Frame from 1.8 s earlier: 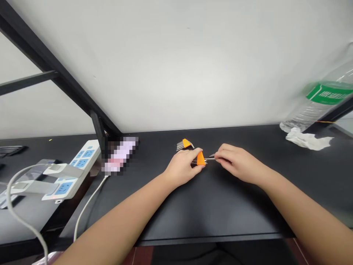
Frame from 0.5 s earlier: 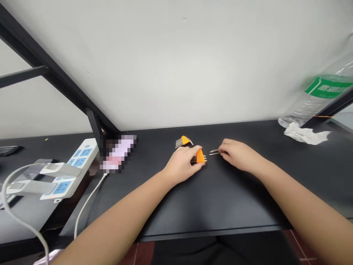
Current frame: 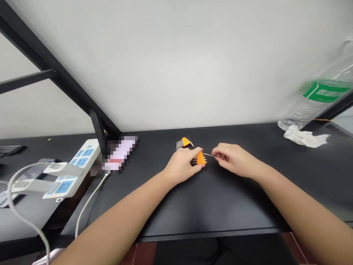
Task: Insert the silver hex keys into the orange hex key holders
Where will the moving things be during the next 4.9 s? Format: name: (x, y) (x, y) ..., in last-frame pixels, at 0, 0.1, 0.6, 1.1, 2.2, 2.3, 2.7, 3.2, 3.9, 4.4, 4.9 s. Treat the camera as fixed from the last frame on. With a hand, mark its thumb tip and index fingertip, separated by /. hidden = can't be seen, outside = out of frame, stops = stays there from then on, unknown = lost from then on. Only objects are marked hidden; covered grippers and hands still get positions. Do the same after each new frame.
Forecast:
orange hex key holder: (201, 158) (201, 157) (200, 158) (203, 160) (201, 159) (201, 159) (202, 159) (205, 165) (201, 159) stops
silver hex key: hidden hidden hidden hidden (216, 150) (216, 150) (210, 154) hidden hidden hidden hidden
thin silver hex key: hidden hidden hidden hidden hidden hidden hidden hidden (216, 150) (211, 153) (209, 154)
left hand: (202, 165)/(203, 151) (202, 164)/(204, 152) (203, 165)/(203, 151) (206, 167)/(205, 155) (203, 166)/(203, 152) (203, 166)/(203, 151) (204, 166)/(204, 153) (207, 171)/(210, 157) (203, 166)/(203, 151) stops
right hand: (219, 158)/(216, 159) (218, 157)/(213, 159) (219, 156)/(212, 158) (215, 159)/(209, 162) (227, 158)/(228, 160) (225, 158)/(225, 161) (219, 156)/(218, 161) (213, 161)/(210, 164) (223, 151)/(222, 154) (222, 159)/(221, 161) (219, 156)/(213, 158)

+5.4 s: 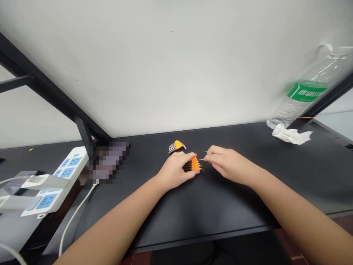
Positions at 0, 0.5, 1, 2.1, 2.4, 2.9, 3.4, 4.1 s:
thin silver hex key: hidden (206, 151) (206, 151) (206, 151) (206, 151) (208, 151) (205, 154) (202, 159)
right hand: (213, 162)/(203, 164) (214, 160)/(205, 162) (212, 158)/(206, 162) (215, 159)/(206, 161) (212, 160)/(204, 164) (210, 152)/(210, 151) (218, 160)/(218, 161) (209, 162)/(204, 166)

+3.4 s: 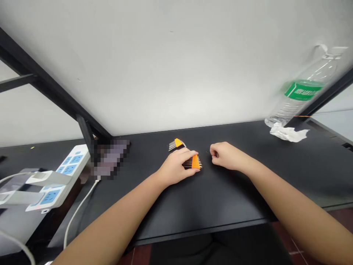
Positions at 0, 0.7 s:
right hand: (217, 158)/(217, 159) (208, 158)/(203, 163)

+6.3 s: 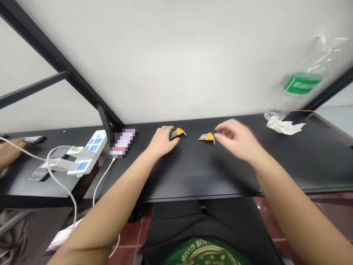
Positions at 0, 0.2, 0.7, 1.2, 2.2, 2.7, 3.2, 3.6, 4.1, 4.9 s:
orange hex key holder: (210, 137) (208, 139) (210, 124) stops
orange hex key holder: (180, 132) (179, 132) (186, 135) (182, 134) (184, 134) (189, 137) (185, 135) (189, 137) (184, 134) (191, 139)
silver hex key: hidden hidden hidden hidden hidden (194, 137) (201, 140) (199, 141) stops
left hand: (179, 140)/(175, 129) (183, 137)/(177, 128) (187, 140)/(186, 131) (182, 138)/(184, 131) (185, 138)/(185, 130) (191, 141)/(190, 134) (186, 140)/(186, 131) (191, 141)/(190, 134) (186, 139)/(185, 131) (192, 144)/(192, 137)

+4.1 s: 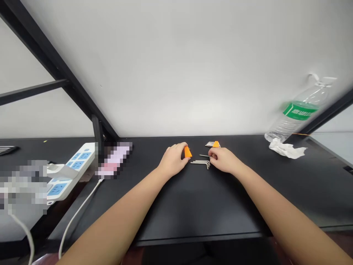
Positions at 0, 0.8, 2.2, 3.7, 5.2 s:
orange hex key holder: (216, 144) (216, 144) (216, 144) (216, 144) (206, 146)
orange hex key holder: (188, 152) (195, 159) (190, 155) (188, 154) hidden
left hand: (189, 158)/(189, 150) (196, 164)/(196, 156) (191, 160)/(192, 151) (190, 158)/(189, 148) (196, 152)/(194, 144)
right hand: (212, 158)/(210, 159) (201, 158)/(198, 157) (208, 157)/(204, 154) (211, 160)/(207, 159) (212, 149)/(208, 145)

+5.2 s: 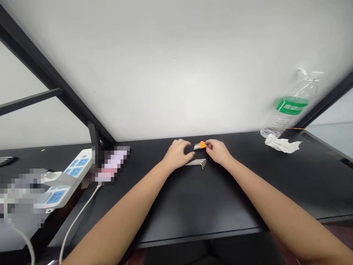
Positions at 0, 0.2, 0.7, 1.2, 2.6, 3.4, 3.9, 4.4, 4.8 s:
orange hex key holder: (202, 145) (200, 145) (189, 139) (197, 141) (180, 147) (187, 152) (181, 148) (183, 151) (191, 153)
large silver hex key: hidden hidden (207, 144) hidden hidden (198, 153) stops
silver hex key: hidden hidden hidden (202, 143) hidden hidden (200, 152) stops
left hand: (193, 152)/(191, 144) (203, 151)/(199, 143) (189, 144)/(191, 136) (198, 146)/(200, 136) (183, 151)/(182, 139) (189, 157)/(189, 146) (183, 152)/(183, 143) (185, 154)/(185, 144) (193, 158)/(192, 147)
right hand: (209, 148)/(205, 144) (207, 147)/(204, 145) (213, 146)/(213, 146) (206, 145)/(203, 142) (202, 165)/(200, 165) (202, 153)/(199, 152) (209, 148)/(205, 147) (208, 152)/(204, 151) (197, 153)/(196, 155)

